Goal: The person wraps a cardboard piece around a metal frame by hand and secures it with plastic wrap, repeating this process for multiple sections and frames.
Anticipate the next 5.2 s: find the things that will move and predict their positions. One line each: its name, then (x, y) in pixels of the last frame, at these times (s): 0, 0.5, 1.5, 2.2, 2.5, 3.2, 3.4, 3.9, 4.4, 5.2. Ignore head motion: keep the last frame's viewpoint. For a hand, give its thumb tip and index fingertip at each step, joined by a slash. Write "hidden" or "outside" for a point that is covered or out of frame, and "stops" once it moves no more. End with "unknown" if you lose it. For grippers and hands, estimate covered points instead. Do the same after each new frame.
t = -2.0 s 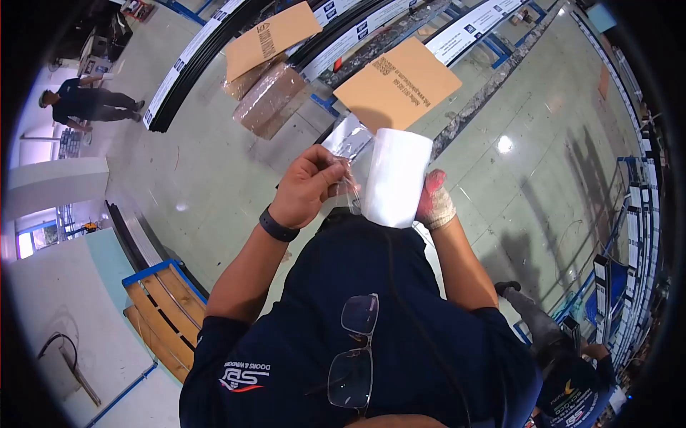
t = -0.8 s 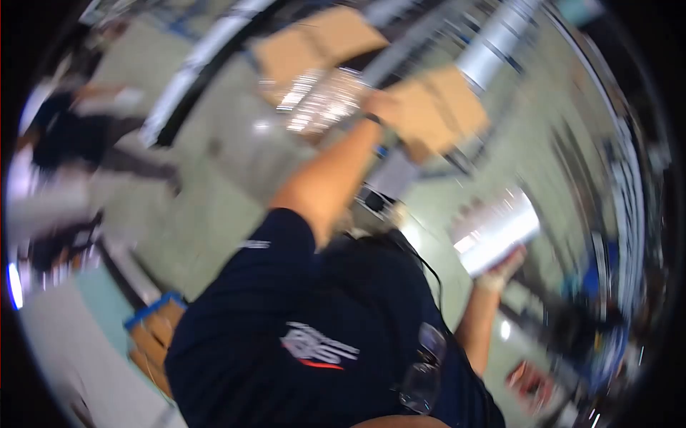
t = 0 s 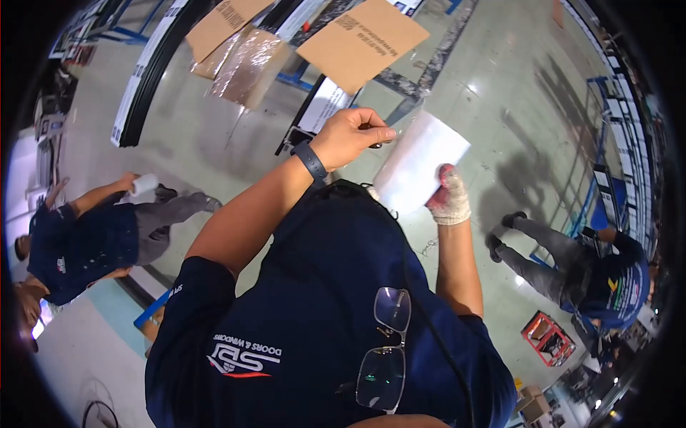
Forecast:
roll of plastic wrap: (420, 163) (385, 155) hidden (352, 163) (347, 161) (349, 162) (347, 159) (343, 156) (339, 152) hidden
left hand: (391, 136)/(390, 130) (342, 143)/(346, 134) (294, 135)/(295, 129) (265, 104)/(267, 107) (287, 112)/(289, 111) (281, 138)/(289, 128) (284, 132)/(285, 129) (289, 126)/(289, 128) (287, 123)/(295, 131) (282, 129)/(286, 117)
right hand: (441, 171)/(423, 141) (413, 153)/(386, 129) unknown

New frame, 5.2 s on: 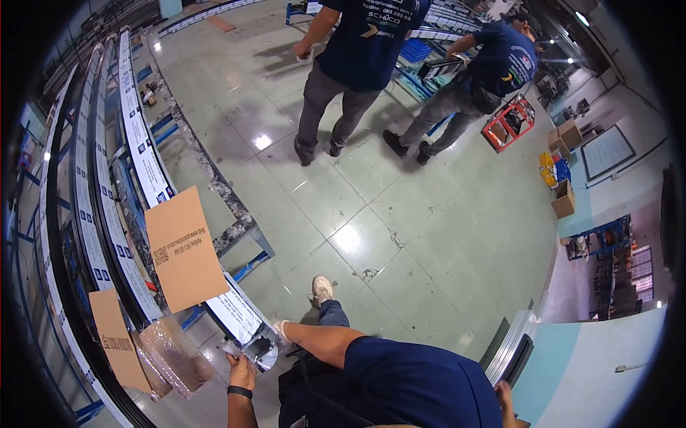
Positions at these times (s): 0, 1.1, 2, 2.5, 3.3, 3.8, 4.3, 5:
roll of plastic wrap: hidden (239, 355) (255, 346) (255, 350) (285, 327) (309, 297) stops
cardboard sheet with QR code: (185, 249) (185, 249) (185, 249) (185, 249) (185, 249) (185, 249) (185, 249) (234, 274)
left hand: (240, 353)/(230, 343) (247, 349)/(229, 345) (262, 342)/(243, 324) (254, 348)/(241, 336) (303, 327)/(246, 319) (290, 316)/(258, 310) (273, 313)/(235, 304) (193, 288)/(197, 274)
right hand: (261, 336)/(256, 335) (266, 326)/(267, 309) (284, 324)/(271, 280) (283, 319)/(265, 297) (295, 296)/(284, 291) (319, 281)/(301, 289) (310, 294)/(297, 284) (307, 292)/(300, 277)

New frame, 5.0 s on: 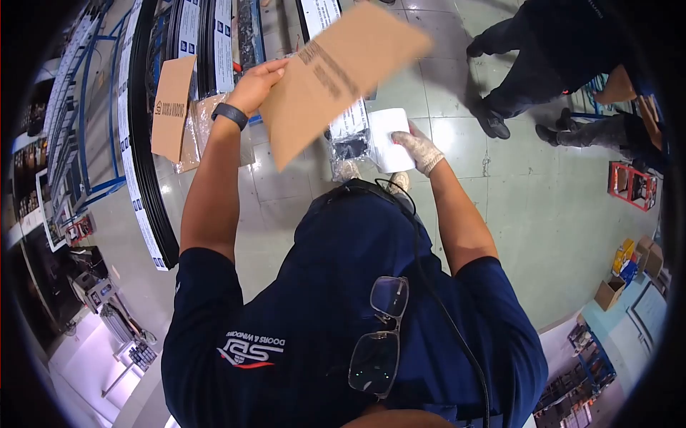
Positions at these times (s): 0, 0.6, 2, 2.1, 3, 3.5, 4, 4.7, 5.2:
roll of plastic wrap: (390, 140) (401, 138) hidden hidden hidden (321, 140) (318, 159) (295, 148) (286, 146)
cardboard sheet with QR code: (334, 77) (349, 141) (369, 135) (369, 135) (363, 135) stops
left hand: (283, 70)/(295, 61) (385, 155)/(362, 119) (360, 137)/(324, 116) (357, 139)/(321, 121) (354, 137)/(318, 129) (354, 142)/(313, 135) (349, 139)/(311, 139) (350, 144)/(311, 155) (349, 140)/(317, 149)
right hand: (392, 136)/(394, 122) (394, 135)/(392, 119) (389, 132)/(381, 130) (389, 131)/(383, 130) (347, 114)/(341, 127) (329, 123)/(328, 141) (310, 136)/(316, 156) (280, 134)/(274, 139) (274, 133)/(269, 138)

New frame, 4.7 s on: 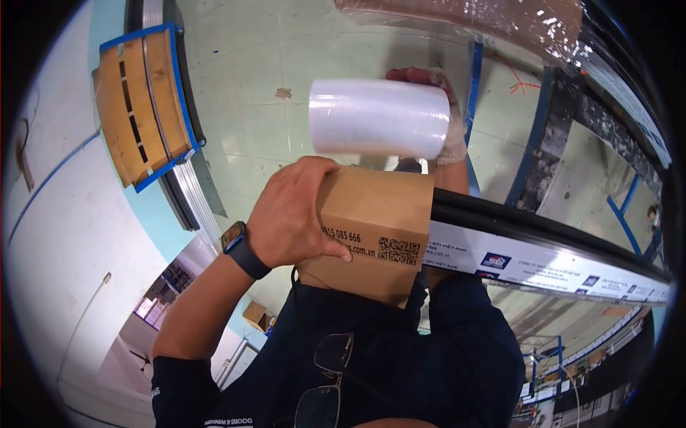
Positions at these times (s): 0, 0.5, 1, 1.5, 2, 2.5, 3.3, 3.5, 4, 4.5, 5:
roll of plastic wrap: (378, 119) (364, 154) (374, 159) (350, 183) (343, 118) (305, 299) (334, 282) (337, 273) (346, 281) (338, 302) (358, 252)
cardboard sheet with QR code: (368, 233) (365, 249) (359, 281) (331, 286) (340, 293) (354, 264) (353, 272) (343, 261) (336, 276) (328, 297) (334, 298)
left hand: (341, 254)/(345, 172) (346, 258)/(349, 195) (346, 268)/(349, 208) (337, 264)/(340, 204) (348, 267)/(331, 200) (351, 234)/(313, 155) (340, 242)/(311, 213) (336, 230)/(293, 207) (323, 273)/(291, 261) (303, 254)/(308, 268) (290, 250)/(312, 253)
right hand: (419, 96)/(415, 73) (410, 130)/(407, 100) (556, 129)/(560, 105) (442, 170)/(498, 164) (403, 78)/(420, 72) (325, 326)/(358, 295) (370, 306)/(376, 284) (380, 294)/(373, 288) (384, 304)/(387, 312) (345, 344)/(395, 304) (352, 258)/(366, 238)

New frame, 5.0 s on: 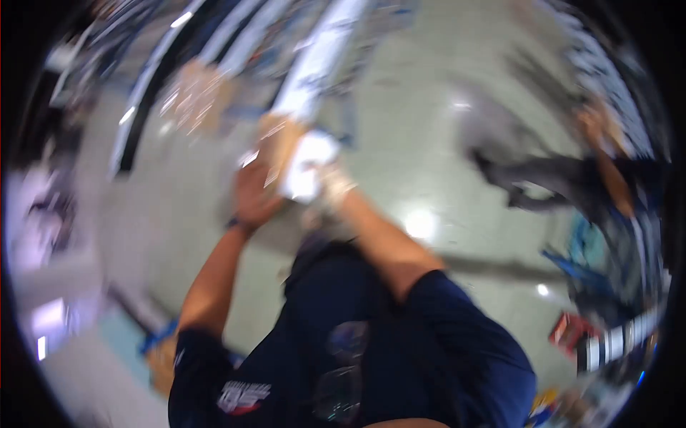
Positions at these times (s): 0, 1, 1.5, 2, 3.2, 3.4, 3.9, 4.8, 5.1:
roll of plastic wrap: (309, 167) (317, 175) (282, 162) (262, 162) (282, 144) (314, 164) (315, 167) (272, 174) (257, 169)
left hand: (276, 198)/(269, 171) (267, 146)/(284, 160) (281, 162)/(292, 170) (264, 148)/(280, 159) (265, 159)/(274, 134) (293, 165)/(306, 150) (281, 150)/(272, 120) (294, 152)/(302, 148) (268, 144)/(274, 139)
right hand: (302, 165)/(303, 161) (322, 167)/(325, 170) (305, 169)/(299, 174) (305, 157)/(324, 166) (276, 151)/(303, 144) (311, 168)/(322, 156) (309, 167)/(322, 167) (294, 182)/(290, 181) (271, 186)/(266, 186)

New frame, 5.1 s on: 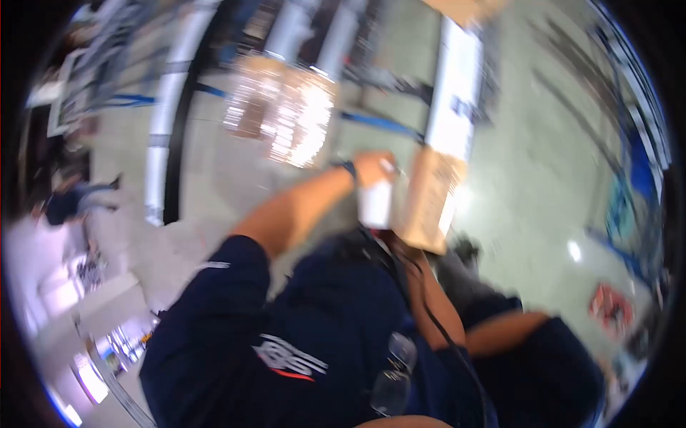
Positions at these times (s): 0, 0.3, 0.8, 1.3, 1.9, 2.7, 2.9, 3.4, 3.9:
roll of plastic wrap: (375, 201) (382, 205) (374, 206) (374, 193) (480, 241) (449, 209) (448, 206) (420, 203) (393, 200)
left hand: (396, 175)/(393, 164) (402, 177)/(397, 170) (399, 176)/(397, 167) (401, 164)/(385, 155) (502, 229)/(504, 211) (405, 164)/(407, 172) (406, 162)/(421, 177) (402, 172)/(402, 174) (407, 178)/(407, 177)
right hand: (392, 217)/(383, 216) (402, 222)/(395, 223) (368, 228)/(369, 234) (368, 236)/(357, 219) (489, 264)/(486, 243) (454, 215)/(458, 199) (456, 208)/(452, 199) (433, 198)/(420, 194) (464, 191)/(449, 182)

